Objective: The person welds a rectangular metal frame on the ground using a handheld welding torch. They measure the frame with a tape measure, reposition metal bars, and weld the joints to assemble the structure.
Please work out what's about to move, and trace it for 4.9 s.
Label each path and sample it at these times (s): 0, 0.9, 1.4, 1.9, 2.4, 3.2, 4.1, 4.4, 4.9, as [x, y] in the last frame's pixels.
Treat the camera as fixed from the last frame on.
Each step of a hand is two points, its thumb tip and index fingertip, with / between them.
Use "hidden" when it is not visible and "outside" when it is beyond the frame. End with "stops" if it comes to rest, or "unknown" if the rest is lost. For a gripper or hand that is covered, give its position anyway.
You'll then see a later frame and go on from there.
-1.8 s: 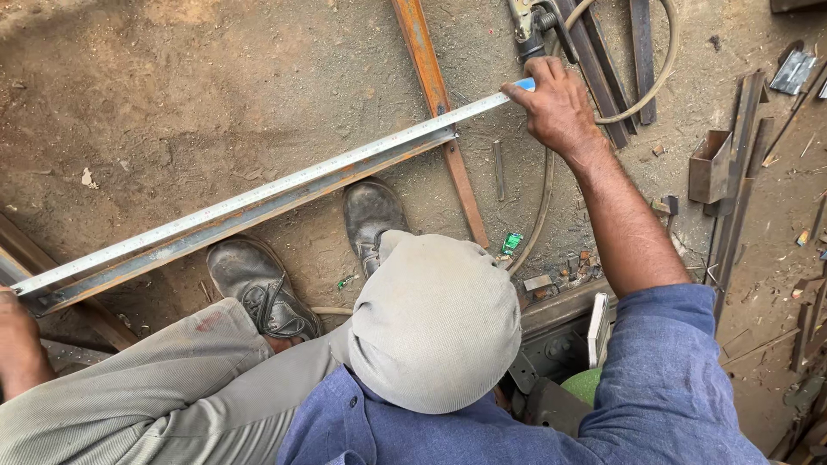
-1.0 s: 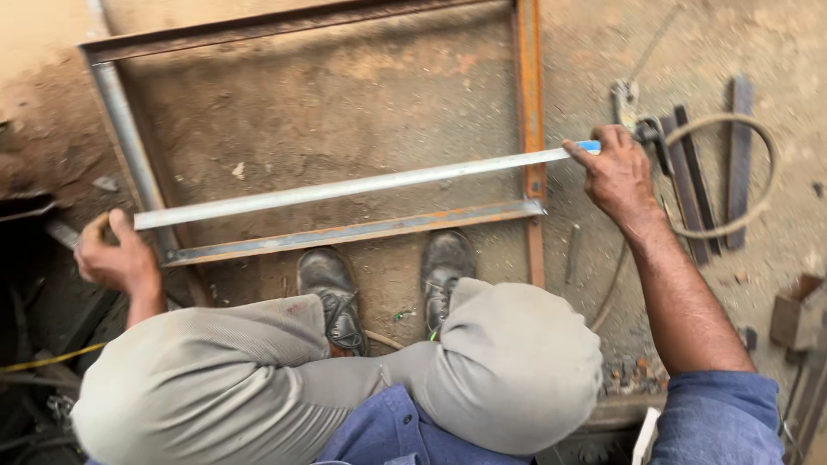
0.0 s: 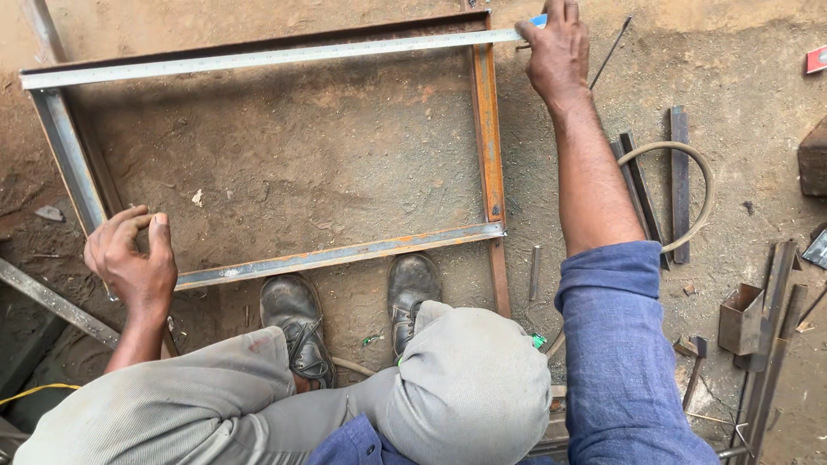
blue tape measure: [540, 23] [535, 89] [546, 178] [541, 203] [536, 204] [541, 245] [554, 231] [553, 225] [557, 222]
left hand: [158, 230]/[156, 230] [226, 255]/[215, 250] [238, 277]/[229, 272] [260, 273]/[254, 276] [261, 275]/[257, 275] [242, 112]/[256, 118] [212, 119]/[215, 122] [237, 126]/[244, 129] [245, 126]/[250, 128]
right hand: [543, 40]/[522, 29] [540, 117]/[522, 105] [552, 196]/[531, 184] [545, 219]/[525, 202] [540, 221]/[520, 205] [541, 241]/[532, 217] [552, 240]/[536, 224] [549, 235]/[537, 222] [554, 233]/[540, 221]

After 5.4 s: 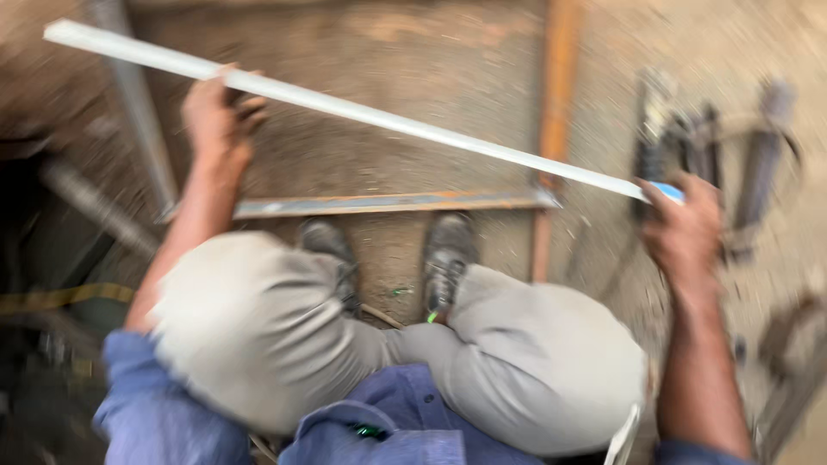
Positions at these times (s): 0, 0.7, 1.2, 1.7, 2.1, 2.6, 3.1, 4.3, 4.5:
blue tape measure: [668, 194] outside outside outside outside outside outside [333, 145] [329, 137]
welding torch (electrode holder) with black grip: [651, 129] [651, 129] [651, 129] [651, 129] [651, 129] [651, 129] [651, 129] [693, 106] [708, 108]
left hand: [225, 71]/[235, 71] [265, 146]/[276, 143] [249, 166]/[261, 159] [244, 168]/[255, 163] [247, 165]/[257, 160] [246, 159]/[257, 153] [225, 139]/[240, 132] [366, 92]/[326, 63] [371, 92]/[334, 58]
right hand: [652, 219]/[637, 188] [606, 100]/[573, 86] outside outside outside outside outside [670, 144]/[709, 124] [682, 135]/[708, 127]

